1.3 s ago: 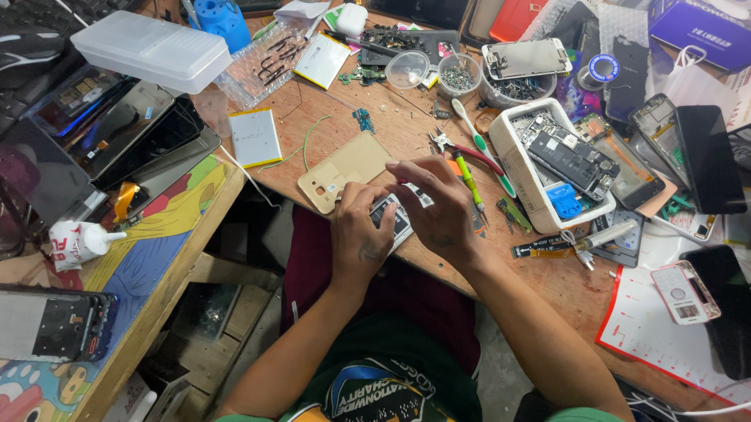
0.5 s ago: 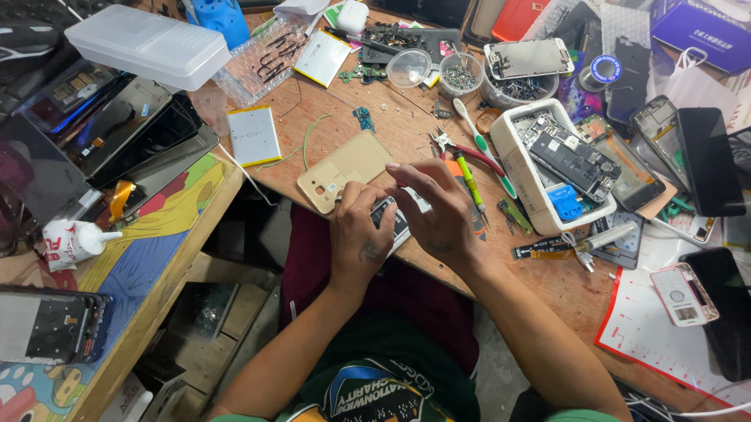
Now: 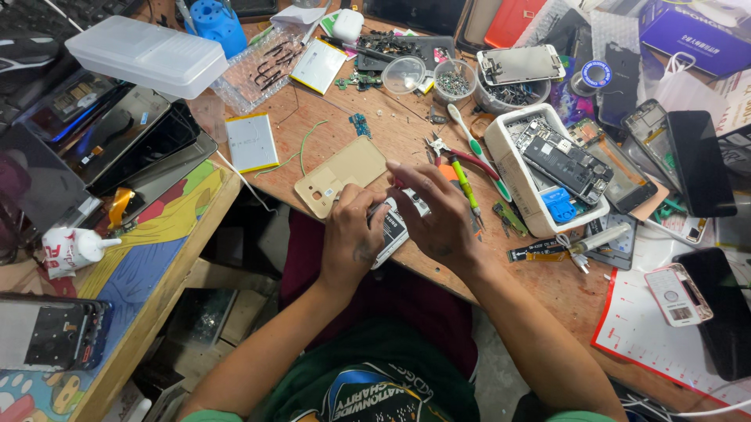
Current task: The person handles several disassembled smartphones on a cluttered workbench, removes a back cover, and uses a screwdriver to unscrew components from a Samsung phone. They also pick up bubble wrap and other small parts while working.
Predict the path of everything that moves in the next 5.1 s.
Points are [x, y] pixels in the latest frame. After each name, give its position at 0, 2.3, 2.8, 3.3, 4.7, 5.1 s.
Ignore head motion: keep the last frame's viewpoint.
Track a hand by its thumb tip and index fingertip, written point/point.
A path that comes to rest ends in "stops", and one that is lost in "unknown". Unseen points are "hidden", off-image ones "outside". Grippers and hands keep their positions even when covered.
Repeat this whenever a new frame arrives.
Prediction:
red-handled precision screwdriver: [399, 185] [469, 157] [454, 165] [449, 165] [452, 170] [450, 172]
right hand: [393, 194]/[392, 161] [459, 162]/[485, 131] [449, 169]/[470, 137] [442, 170]/[462, 138] [445, 178]/[470, 148] [443, 179]/[468, 148]

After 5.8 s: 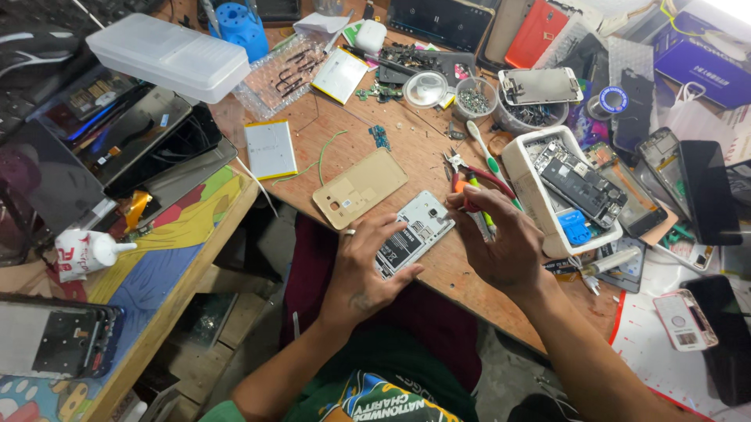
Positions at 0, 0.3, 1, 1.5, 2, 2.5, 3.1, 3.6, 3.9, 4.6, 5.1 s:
red-handled precision screwdriver: [465, 205] [471, 204] [460, 214] [454, 220] [449, 230] [454, 234] [452, 219] [454, 220] [455, 225] stops
left hand: [417, 271]/[402, 227] [423, 264]/[409, 214] [422, 257]/[411, 216] stops
right hand: [459, 214]/[474, 188] [463, 210]/[486, 183] [453, 218]/[470, 192] [441, 224]/[455, 201] [427, 237]/[453, 215] [435, 240]/[447, 225] [443, 227]/[449, 197] [442, 231]/[448, 204] [444, 227]/[451, 202] [437, 235]/[441, 212] [437, 235]/[444, 211]

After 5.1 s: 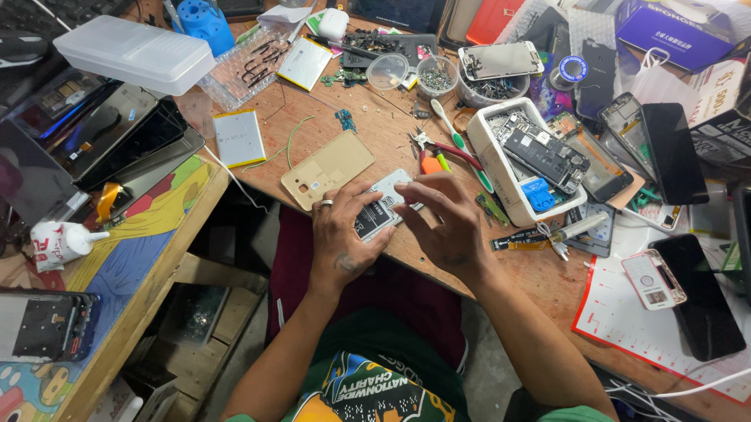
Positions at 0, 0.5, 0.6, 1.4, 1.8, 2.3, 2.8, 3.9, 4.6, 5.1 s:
red-handled precision screwdriver: [413, 200] [414, 202] [414, 200] [431, 181] [438, 179] [436, 181] [435, 180] [471, 168] [477, 168] [439, 179]
left hand: [392, 233]/[379, 197] [393, 232]/[381, 197] [393, 232]/[381, 197] [394, 234]/[380, 197] [401, 223]/[397, 218] [399, 222]/[393, 216] [399, 223]/[392, 219] [405, 129]/[397, 125] [448, 64]/[435, 66] [409, 226]/[401, 184]
right hand: [401, 208]/[404, 182] [402, 206]/[406, 181] [405, 204]/[408, 178] [426, 191]/[436, 156] [433, 187]/[447, 154] [432, 189]/[444, 157] [432, 190]/[443, 158] [464, 172]/[488, 142] [472, 175]/[498, 145] [433, 185]/[448, 158]

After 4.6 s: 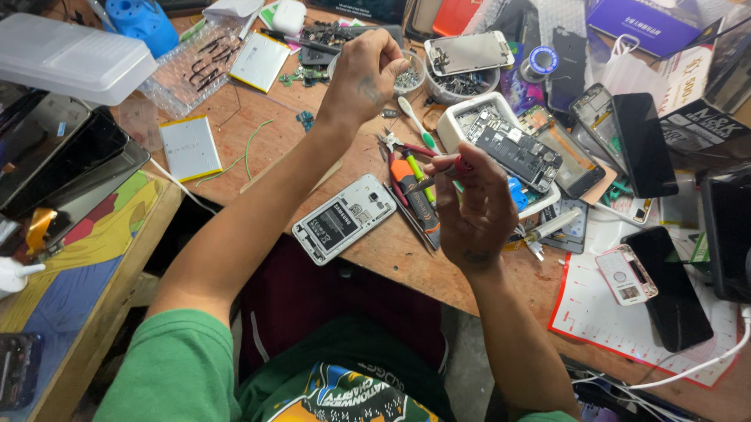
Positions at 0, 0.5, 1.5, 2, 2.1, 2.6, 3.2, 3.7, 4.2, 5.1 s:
red-handled precision screwdriver: [444, 172] [405, 184] [383, 185] [381, 181] [385, 186] [387, 182] [387, 182] [388, 190] [389, 183] [395, 179]
left hand: [411, 58]/[398, 60] [378, 232]/[368, 189] [376, 230]/[361, 184] [375, 230]/[361, 184] [375, 231]/[361, 184] [375, 230]/[361, 187] stops
right hand: [439, 179]/[463, 147] [400, 191]/[414, 162] [370, 192]/[382, 158] [373, 195]/[378, 161] [373, 195]/[379, 168] [378, 185]/[384, 158] [377, 191]/[382, 163] [377, 193]/[381, 168] [378, 189]/[383, 161] [395, 181]/[402, 152]

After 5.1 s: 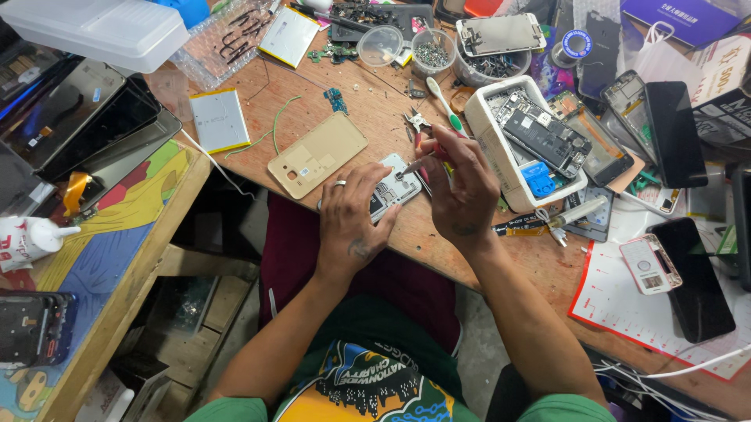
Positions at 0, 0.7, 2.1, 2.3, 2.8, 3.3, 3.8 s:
left hand: [397, 207]/[386, 169] [398, 181]/[388, 181] [383, 184]/[388, 173] [382, 183]/[388, 174] [383, 184]/[388, 174] [383, 186]/[390, 175] [399, 184]/[392, 181]
right hand: [425, 159]/[435, 129] [431, 158]/[444, 127] [416, 162]/[427, 134] [408, 169]/[421, 140] [406, 173]/[416, 142] [412, 166]/[422, 133] [430, 156]/[441, 124]

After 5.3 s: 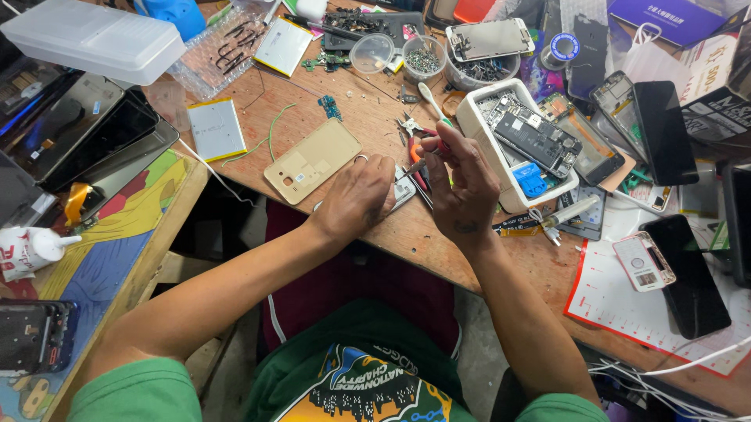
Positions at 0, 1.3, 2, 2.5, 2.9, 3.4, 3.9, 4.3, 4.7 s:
red-handled precision screwdriver: [429, 157] [417, 163] [415, 164] [408, 162] [410, 164] [414, 163] [420, 163] stops
right hand: [428, 155]/[440, 126] [411, 163]/[419, 135] [406, 169]/[415, 143] [402, 173]/[408, 139] [402, 172]/[408, 140] [410, 171]/[416, 136] [420, 167]/[427, 132] stops

